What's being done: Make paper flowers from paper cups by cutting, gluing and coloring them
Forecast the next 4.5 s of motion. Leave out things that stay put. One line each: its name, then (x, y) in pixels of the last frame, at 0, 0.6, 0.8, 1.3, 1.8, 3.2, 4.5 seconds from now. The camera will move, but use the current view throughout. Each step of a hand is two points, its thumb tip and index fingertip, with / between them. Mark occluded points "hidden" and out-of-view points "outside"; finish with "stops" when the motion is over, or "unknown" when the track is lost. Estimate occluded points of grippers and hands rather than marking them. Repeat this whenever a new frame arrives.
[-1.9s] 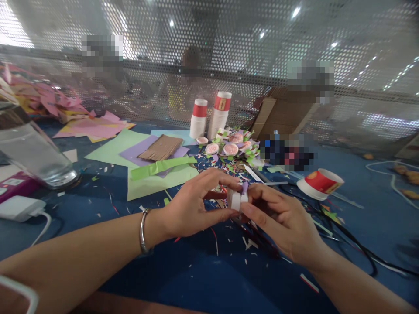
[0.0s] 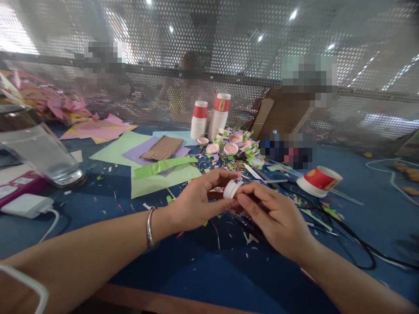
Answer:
white paper cup base with purple strip: (232, 190) (235, 189) (236, 195) (238, 210) (238, 213) (231, 194) (232, 192)
left hand: (241, 204)/(240, 180) (242, 202)/(242, 179) (240, 202)/(242, 179) (242, 214)/(240, 201) (247, 213)/(238, 204) (243, 194)/(231, 187) (239, 197)/(239, 182)
right hand: (238, 196)/(235, 204) (242, 191)/(244, 186) (242, 189)/(244, 188) (246, 187)/(248, 193) (244, 188)/(247, 195) (238, 192)/(240, 200) (240, 188)/(244, 204)

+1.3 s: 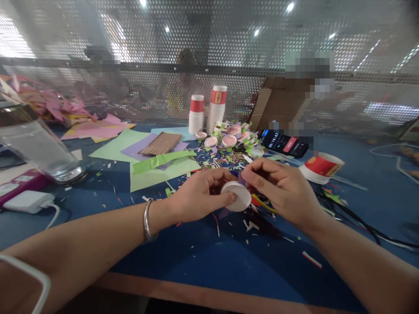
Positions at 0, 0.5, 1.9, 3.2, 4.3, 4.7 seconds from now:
white paper cup base with purple strip: (236, 195) (235, 198) (228, 180) (228, 178) stops
left hand: (239, 199)/(238, 187) (244, 197)/(235, 190) (239, 178)/(228, 173) (236, 182)/(235, 168) (237, 181)/(237, 180) (233, 184)/(232, 183)
right hand: (242, 171)/(245, 178) (240, 173)/(245, 181) (235, 177)/(238, 186) (236, 173)/(242, 190) (238, 185)/(238, 189) (237, 187)/(237, 191)

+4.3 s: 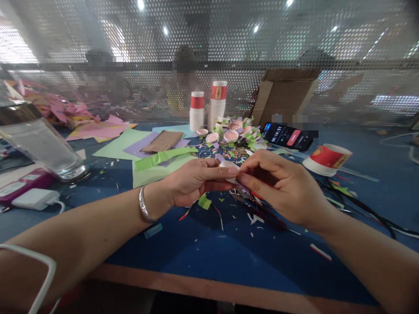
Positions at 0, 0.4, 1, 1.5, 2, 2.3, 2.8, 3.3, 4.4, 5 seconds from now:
white paper cup base with purple strip: (228, 168) (229, 169) (228, 172) (233, 170) (233, 169) (232, 172) (233, 172) (228, 162) (232, 164) (238, 163)
left hand: (239, 172)/(239, 172) (235, 176)/(234, 174) (229, 172)/(226, 167) (232, 184)/(235, 162) (236, 177)/(238, 167) (232, 176)/(237, 171) (239, 170)/(229, 162) (234, 160)/(219, 156) (239, 165)/(235, 164) (242, 180)/(241, 151)
right hand: (240, 176)/(240, 180) (239, 178)/(239, 183) (237, 181)/(236, 186) (244, 167)/(245, 164) (243, 174)/(243, 168) (244, 176)/(243, 173) (237, 172)/(243, 172) (234, 175)/(234, 180) (232, 179)/(238, 155) (240, 183)/(244, 152)

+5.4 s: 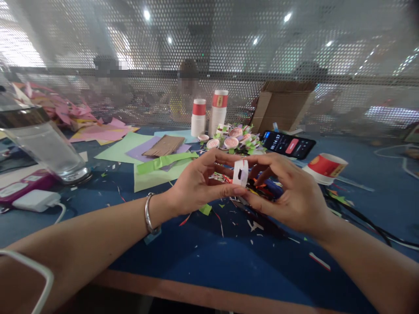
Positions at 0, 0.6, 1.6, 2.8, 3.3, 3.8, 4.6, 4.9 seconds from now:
white paper cup base with purple strip: (240, 173) (241, 172) (229, 163) (221, 157) (217, 158) (213, 155) (214, 159) (205, 153)
left hand: (244, 194)/(242, 164) (246, 192)/(240, 166) (230, 165)/(227, 159) (212, 155)/(223, 159) (219, 159)/(223, 160) (211, 150)/(216, 151) (208, 160)/(214, 156) (199, 153)/(203, 152)
right hand: (243, 190)/(244, 166) (242, 194)/(245, 166) (239, 177)/(238, 165) (239, 175)/(245, 188) (241, 175)/(245, 185) (234, 190)/(233, 192) (264, 160)/(262, 159) (273, 160)/(274, 163)

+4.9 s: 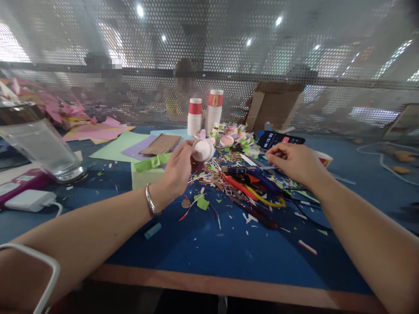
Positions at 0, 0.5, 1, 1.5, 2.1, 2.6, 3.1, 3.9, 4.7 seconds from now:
white paper cup base with purple strip: (202, 150) (194, 147) (195, 148) (215, 162) (217, 173) (205, 160) (204, 157) stops
blue hot glue gun: (263, 180) (263, 180) (263, 154) (266, 143) (267, 143) (275, 139) (272, 144) (267, 153) (267, 153)
left hand: (196, 150)/(200, 149) (191, 146)/(192, 145) (192, 147)/(194, 145) (215, 162)/(217, 162) (218, 172)/(225, 171) (201, 157)/(212, 157) (200, 154)/(207, 155) (200, 153)/(202, 157) (199, 151)/(200, 158)
right hand: (266, 156)/(267, 160) (250, 179)/(265, 184) (258, 158)/(267, 164) (255, 154)/(268, 165) (251, 160)/(262, 165) (255, 157)/(261, 163) (250, 165)/(260, 173) (245, 168)/(266, 188) (246, 166)/(267, 184)

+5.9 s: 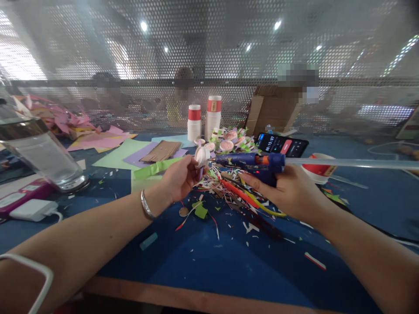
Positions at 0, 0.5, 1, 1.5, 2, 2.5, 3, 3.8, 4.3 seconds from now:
white paper cup base with purple strip: (204, 156) (204, 156) (203, 156) (200, 154) (201, 156) (200, 155) (202, 156) (204, 158) (209, 166)
blue hot glue gun: (261, 163) (260, 163) (260, 163) (267, 152) (260, 166) (257, 179) (256, 182) (256, 182) hidden
left hand: (198, 164)/(200, 160) (198, 165)/(201, 161) (198, 164)/(200, 159) (196, 161)/(200, 158) (196, 159)/(206, 155) (196, 159)/(205, 156) (196, 160)/(203, 162) (198, 163)/(201, 166) (202, 164)/(202, 170)
right hand: (241, 174)/(239, 171) (243, 173)/(242, 174) (243, 172)/(245, 180) (247, 166)/(259, 180) (245, 175)/(265, 186) (249, 184)/(276, 191) (204, 212)/(202, 210) (202, 211)/(201, 214) (220, 171)/(226, 174)

